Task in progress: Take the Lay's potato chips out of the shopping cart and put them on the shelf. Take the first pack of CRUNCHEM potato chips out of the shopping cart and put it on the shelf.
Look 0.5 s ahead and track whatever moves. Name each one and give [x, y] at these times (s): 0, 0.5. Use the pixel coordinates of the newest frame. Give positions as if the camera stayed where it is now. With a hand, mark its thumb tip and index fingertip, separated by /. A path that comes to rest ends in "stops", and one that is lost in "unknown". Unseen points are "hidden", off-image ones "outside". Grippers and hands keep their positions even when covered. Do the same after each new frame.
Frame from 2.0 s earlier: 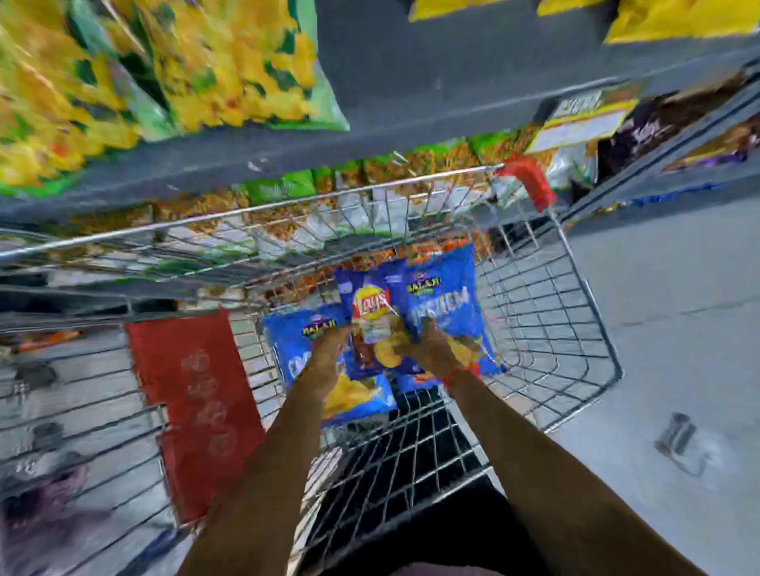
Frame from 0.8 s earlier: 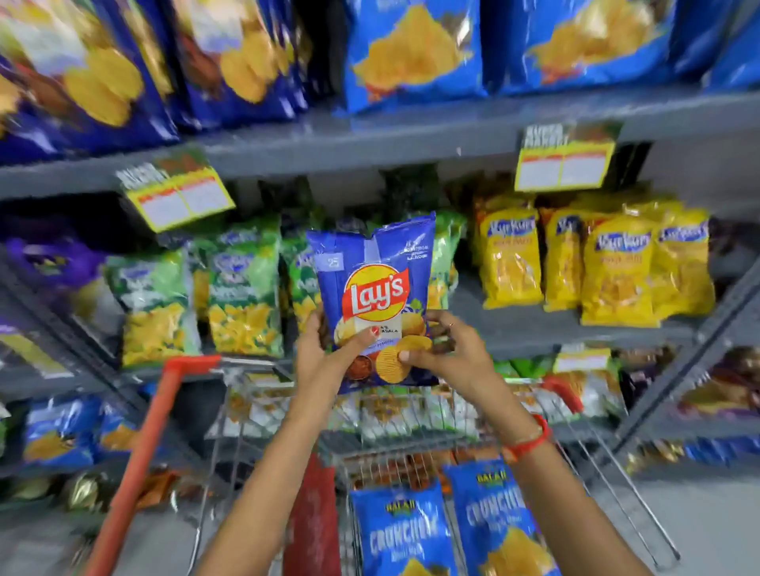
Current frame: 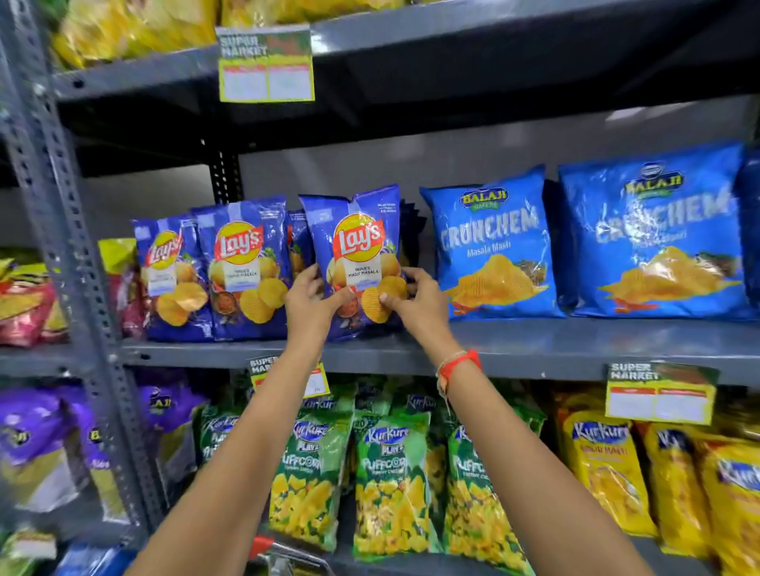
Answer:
left hand: [351, 293]/[319, 269] [346, 296]/[302, 272]

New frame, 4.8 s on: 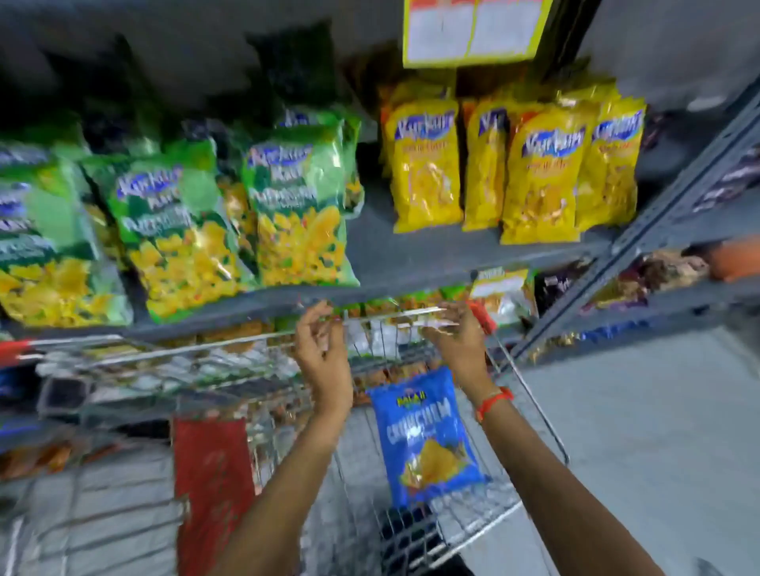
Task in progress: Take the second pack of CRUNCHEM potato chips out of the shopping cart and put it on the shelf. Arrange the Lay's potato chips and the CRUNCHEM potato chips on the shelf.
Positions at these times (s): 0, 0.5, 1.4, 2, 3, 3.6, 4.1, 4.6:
blue Balaji Crunchem chips bag: [423, 436] [422, 426] [437, 354] hidden outside outside stops
left hand: [336, 321]/[328, 307] [414, 438]/[396, 455] [416, 390]/[406, 381] outside unknown
right hand: [429, 347]/[435, 326] [439, 446]/[455, 429] [456, 391]/[467, 361] outside outside unknown

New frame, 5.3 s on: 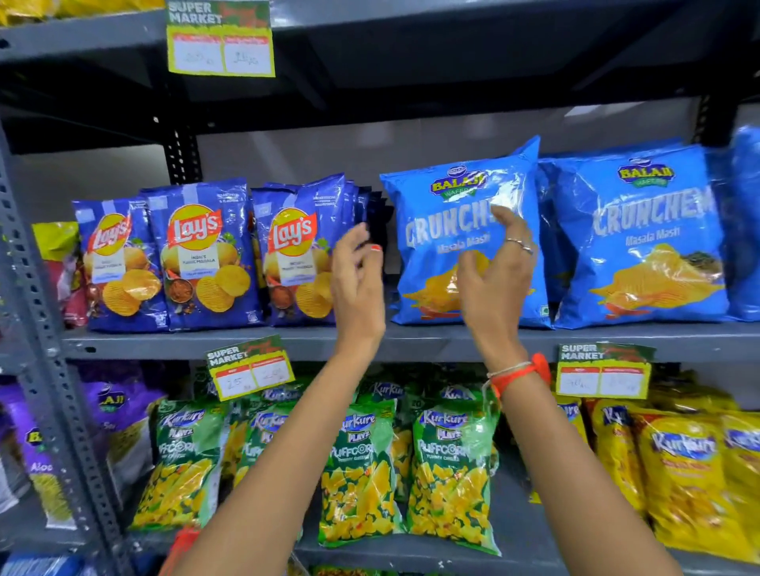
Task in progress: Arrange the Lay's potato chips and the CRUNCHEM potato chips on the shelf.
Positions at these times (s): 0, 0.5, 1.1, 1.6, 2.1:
blue Balaji Crunchem chips bag: [465, 238] [461, 231] [451, 232] stops
left hand: [374, 248]/[363, 227] [449, 307]/[398, 250] [446, 302]/[384, 247] [626, 272]/[562, 218] [609, 304]/[568, 229]
right hand: [472, 253]/[493, 210] [486, 297]/[532, 248] [493, 298]/[535, 248] [687, 255]/[736, 222] [671, 296]/[706, 251]

